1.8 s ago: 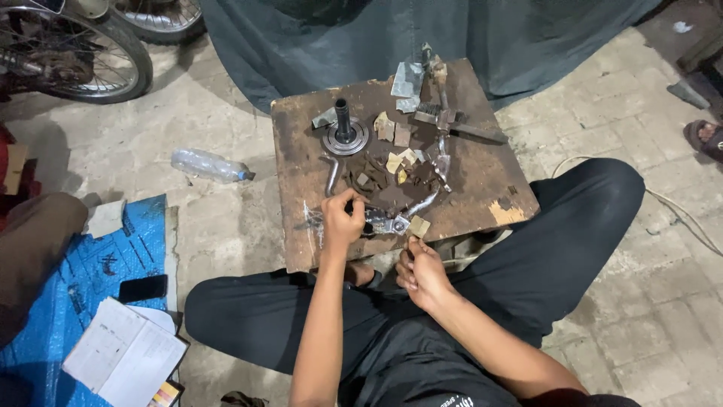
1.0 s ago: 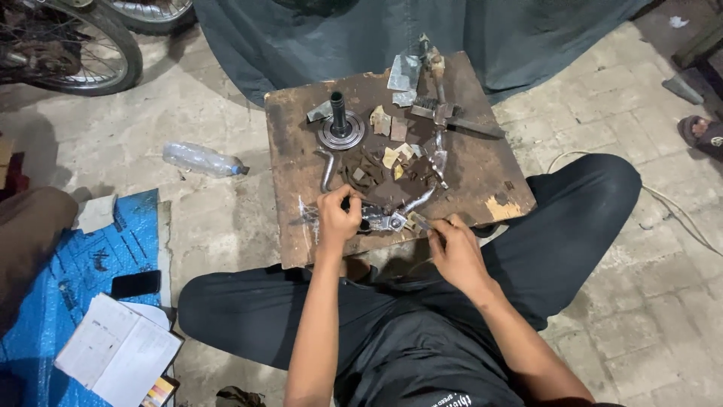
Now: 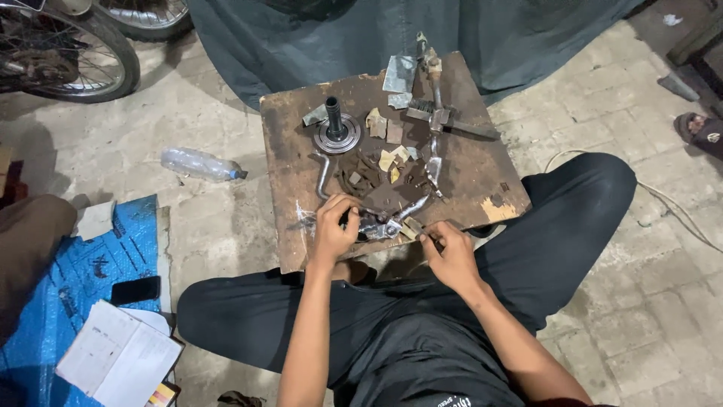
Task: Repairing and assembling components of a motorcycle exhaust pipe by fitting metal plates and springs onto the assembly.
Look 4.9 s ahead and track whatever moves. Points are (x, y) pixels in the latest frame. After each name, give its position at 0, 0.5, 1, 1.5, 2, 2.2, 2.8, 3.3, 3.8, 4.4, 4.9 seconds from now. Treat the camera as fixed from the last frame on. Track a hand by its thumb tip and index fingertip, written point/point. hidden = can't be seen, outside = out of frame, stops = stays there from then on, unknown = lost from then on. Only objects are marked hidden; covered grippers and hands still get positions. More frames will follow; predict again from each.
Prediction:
left hand: (352, 204)/(362, 212) (347, 196)/(356, 195) (341, 196)/(351, 194) stops
right hand: (424, 237)/(425, 234) (425, 236)/(420, 235) (419, 230)/(412, 235) (417, 237)/(409, 227) (417, 235)/(410, 229) (417, 230)/(411, 222) (413, 227)/(408, 218) (411, 229)/(406, 221) (417, 230)/(403, 231) (409, 230)/(417, 241) (410, 229)/(410, 232)

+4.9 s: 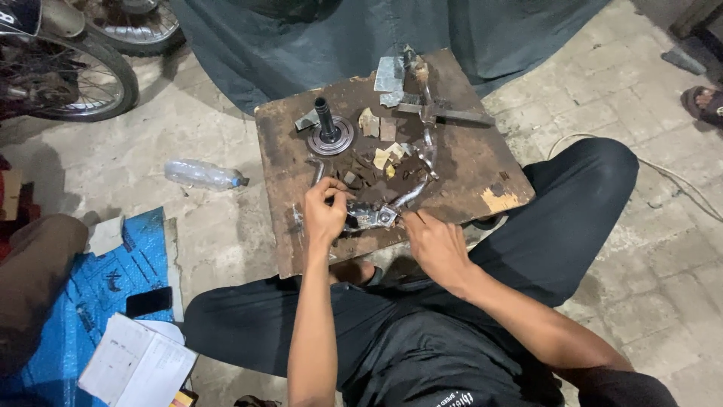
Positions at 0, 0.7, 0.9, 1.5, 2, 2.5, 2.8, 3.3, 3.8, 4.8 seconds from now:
right hand: (409, 224)/(410, 227) (416, 228)/(422, 236) (412, 232)/(414, 237) (409, 225)/(401, 222) (407, 226)/(405, 221) (407, 225)/(403, 222) (409, 226)/(401, 223) (410, 226)/(398, 222) (407, 228)/(403, 221) (408, 236)/(400, 250)

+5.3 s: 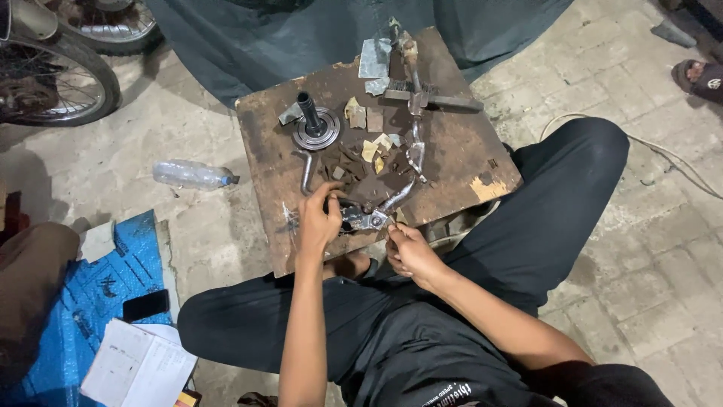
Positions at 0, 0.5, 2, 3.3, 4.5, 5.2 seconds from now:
left hand: (329, 198)/(344, 188) (356, 194)/(347, 206) (348, 183)/(343, 208) (348, 181)/(344, 204) (349, 181)/(344, 205) (352, 182)/(341, 209)

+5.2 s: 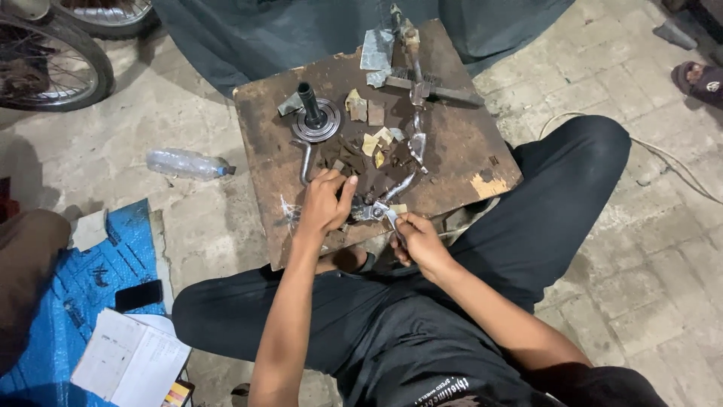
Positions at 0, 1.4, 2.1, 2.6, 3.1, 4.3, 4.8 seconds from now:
right hand: (400, 220)/(390, 224) (402, 217)/(392, 230) (402, 217)/(393, 233) (403, 218)/(394, 233) (403, 215)/(395, 228) (401, 222)/(402, 217) (404, 223)/(405, 213)

